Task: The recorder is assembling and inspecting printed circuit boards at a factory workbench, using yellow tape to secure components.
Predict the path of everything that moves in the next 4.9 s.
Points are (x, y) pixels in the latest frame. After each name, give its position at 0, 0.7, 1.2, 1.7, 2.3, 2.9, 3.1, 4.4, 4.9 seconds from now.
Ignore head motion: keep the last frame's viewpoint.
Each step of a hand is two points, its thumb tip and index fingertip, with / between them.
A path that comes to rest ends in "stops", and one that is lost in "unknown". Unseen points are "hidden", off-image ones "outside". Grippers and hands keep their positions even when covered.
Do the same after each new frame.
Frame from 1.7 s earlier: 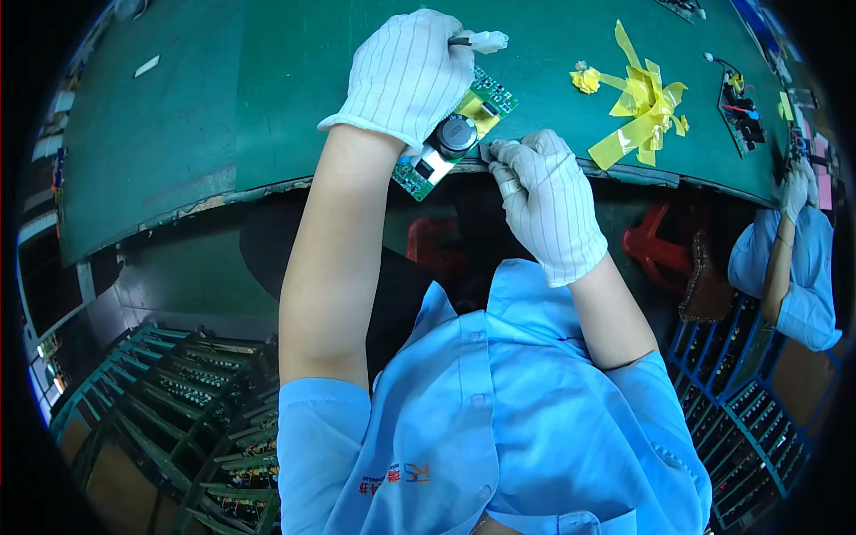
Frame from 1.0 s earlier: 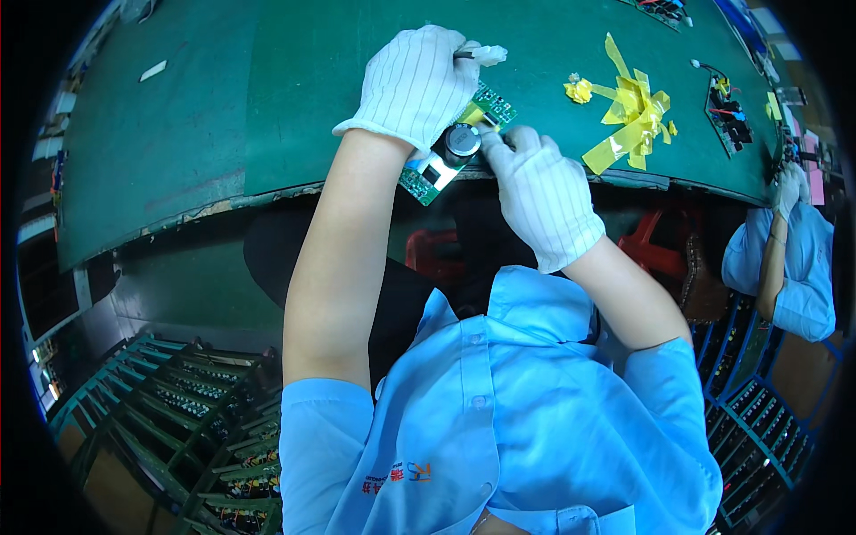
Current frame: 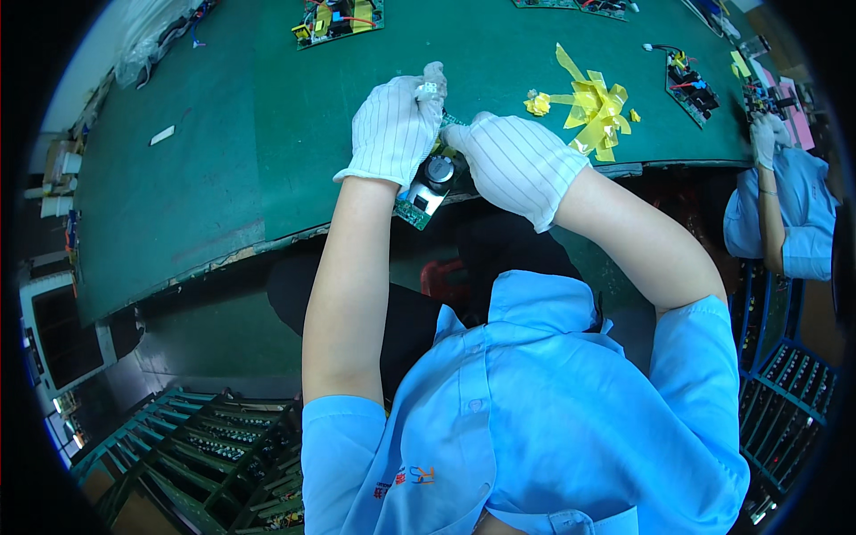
small green circuit board: (433, 169) (424, 170) (427, 167) (425, 166) (424, 165) (426, 155) (420, 155) (407, 166) (414, 193)
small metal blade: hidden hidden hidden hidden hidden hidden hidden (452, 156) (444, 183)
short yellow tape strip: (445, 147) (428, 141) (454, 143) (616, 111) (611, 98) (611, 98) (611, 98) hidden hidden
left hand: (436, 77)/(424, 95) (410, 73)/(414, 88) (410, 79)/(418, 87) (407, 84)/(408, 86) (412, 85)/(414, 88) (412, 114)/(401, 92) (384, 164)/(371, 134) (339, 154)/(372, 135) (333, 195)/(376, 164)
right hand: (472, 158)/(467, 147) (469, 173)/(470, 169) (512, 180)/(480, 156) (647, 152)/(630, 116) (578, 40)/(559, 28) (640, 162)/(626, 134) (645, 188)/(640, 153) (465, 171)/(464, 151) (458, 193)/(452, 174)

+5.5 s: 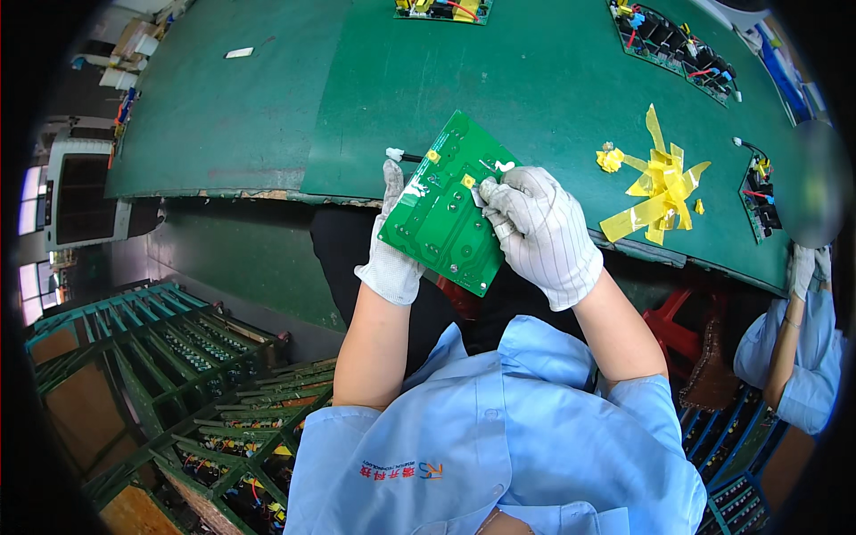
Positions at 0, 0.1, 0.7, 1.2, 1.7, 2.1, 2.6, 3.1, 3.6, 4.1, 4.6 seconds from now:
small green circuit board: (452, 203) (452, 203) (450, 209) (451, 208) (450, 209) (451, 209) (454, 205) (455, 198) (461, 144) (456, 160) (551, 63)
small metal blade: (477, 197) (476, 195) (468, 183) (461, 172) (460, 172) hidden hidden hidden hidden hidden hidden
small yellow tape piece: (468, 181) (468, 181) (457, 140) hidden hidden hidden hidden hidden hidden hidden hidden
small yellow tape piece: (433, 156) (433, 156) (433, 156) (433, 156) (433, 156) (431, 156) (599, 112) (604, 154) hidden hidden hidden
left hand: (375, 168)/(439, 162) (373, 167)/(444, 162) (380, 168)/(446, 159) (384, 167)/(451, 156) (384, 165)/(449, 153) (376, 165)/(442, 150) (366, 170)/(435, 153) (362, 171)/(418, 149) (477, 123)/(465, 122) (346, 101)/(348, 113) (335, 109)/(345, 118)
right hand: (493, 214)/(487, 195) (490, 211)/(483, 186) (488, 180)/(465, 141) (476, 178)/(466, 149) (468, 176)/(458, 144) (463, 176)/(439, 142) (611, 153)/(603, 116) (624, 178)/(617, 152) (604, 191)/(612, 136) (496, 174)/(498, 143) (587, 80)/(592, 67)

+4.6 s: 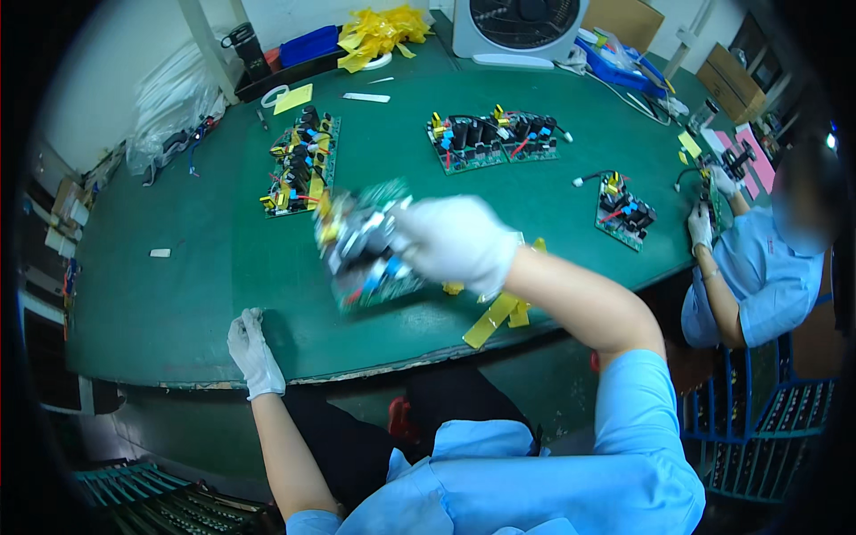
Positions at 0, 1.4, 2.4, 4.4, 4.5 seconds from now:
small green circuit board: (369, 245) hidden (596, 137) stops
large green circuit board: (302, 163) (302, 163) (313, 158) (327, 335) (326, 335)
small metal blade: hidden hidden (374, 338) (388, 366) (387, 367)
left hand: (245, 310)/(256, 314) (285, 294)/(283, 299) (306, 176)/(294, 156) (297, 320)/(297, 296) (294, 313)/(294, 283)
right hand: (403, 240)/(406, 225) (512, 233)/(485, 199) (377, 342)/(386, 325) (401, 360)/(391, 354) (399, 362)/(389, 356)

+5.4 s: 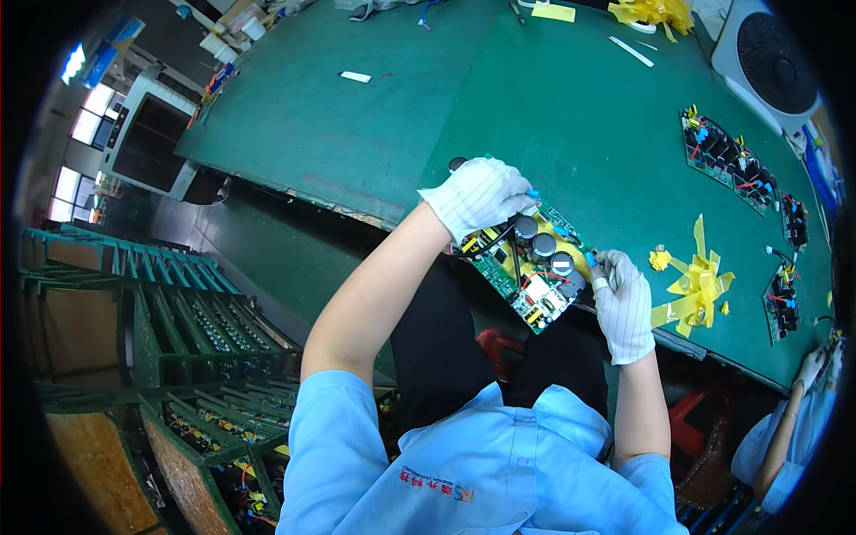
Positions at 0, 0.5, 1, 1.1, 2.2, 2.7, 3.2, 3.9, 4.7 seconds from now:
large green circuit board: (524, 247) (524, 241) (530, 249) (530, 250) (533, 250) (545, 248) (534, 240) (515, 237) (530, 241)
small metal blade: (597, 286) (620, 282) (593, 291) (588, 293) hidden hidden hidden hidden (553, 280)
long yellow tape strip: (564, 249) (564, 249) (564, 249) (564, 249) (564, 249) (564, 249) (564, 249) (564, 249) (565, 226)
left hand: (527, 203)/(521, 199) (508, 177)/(527, 158) (592, 262)/(583, 250) (590, 259)/(581, 246) (603, 255)/(593, 241) (592, 189)/(596, 200) (565, 176)/(590, 186) (558, 280)/(568, 269) (529, 300)/(553, 299)
right hand: (594, 271)/(601, 259) (605, 279)/(624, 261) (600, 306)/(606, 287) (594, 308)/(601, 292) (594, 302)/(595, 274) (601, 293)/(590, 272) (596, 264)/(588, 244) (646, 253)/(647, 217) (562, 283)/(573, 262)

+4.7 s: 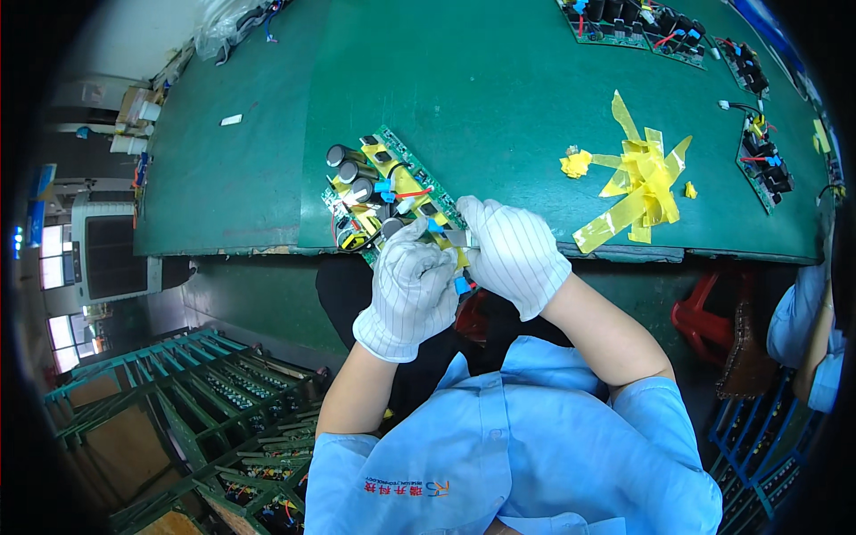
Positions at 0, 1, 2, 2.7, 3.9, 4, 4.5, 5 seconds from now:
large green circuit board: (401, 214) (397, 227) (398, 190) (392, 185) (406, 186) (399, 189) (387, 196) (385, 200)
small metal blade: (457, 238) (452, 215) (445, 131) (442, 126) (360, 147) (354, 149) (387, 161) (383, 144)
long yellow tape strip: (408, 190) (381, 210) (334, 116) (359, 83) (398, 98) (388, 105) (370, 89) (374, 106)
left hand: (438, 269)/(456, 262) (346, 232)/(347, 230) (285, 99)/(296, 103) (339, 35)/(343, 45) (403, 64)/(390, 74) (387, 70)/(377, 82) (333, 55)/(379, 70) (355, 70)/(358, 91)
right hand: (469, 236)/(471, 210) (459, 219)/(468, 208) (455, 136)/(456, 114) (448, 132)/(448, 107) (361, 181)/(362, 168) (367, 175)/(369, 167) (397, 167)/(392, 157) (386, 133)/(397, 112)

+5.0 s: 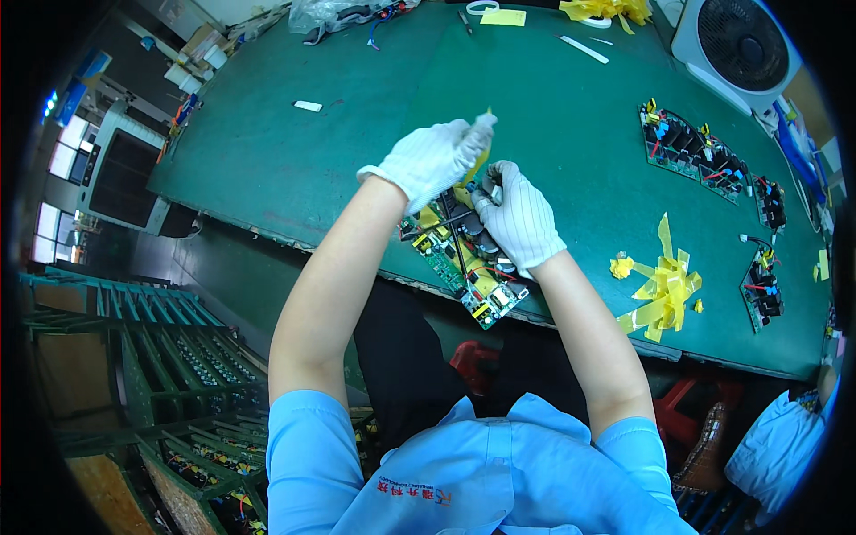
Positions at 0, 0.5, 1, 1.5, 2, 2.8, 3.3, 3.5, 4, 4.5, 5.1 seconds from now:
large green circuit board: (465, 249) (468, 247) (470, 244) (463, 239) (462, 238) (475, 238) (475, 238) (475, 238) (475, 238) (468, 225) (486, 268)
small metal blade: (470, 196) (468, 180) hidden hidden hidden (512, 149) hidden hidden hidden hidden (594, 382)
long yellow tape strip: (477, 160) (444, 166) (452, 194) (419, 151) (454, 189) (416, 82) (692, 298) (683, 299) (672, 317) stops
left hand: (492, 129)/(466, 140) (426, 122)/(449, 156) (446, 175)/(449, 197) (379, 108)/(413, 127) (436, 227)/(439, 228) (292, 46)/(377, 33) (673, 354)/(686, 329) (654, 362)/(668, 338) (549, 392)/(572, 380) (532, 265)/(497, 235) (435, 301)/(438, 288)
right hand: (480, 189)/(494, 173) (473, 185)/(468, 175) (469, 179)/(462, 168) (469, 178)/(461, 172) (465, 176)/(460, 170) (515, 167)/(518, 135) (665, 379)/(671, 369) (696, 356)/(711, 338) (685, 337)/(689, 320) (528, 411)/(512, 404) (585, 389)/(592, 364)

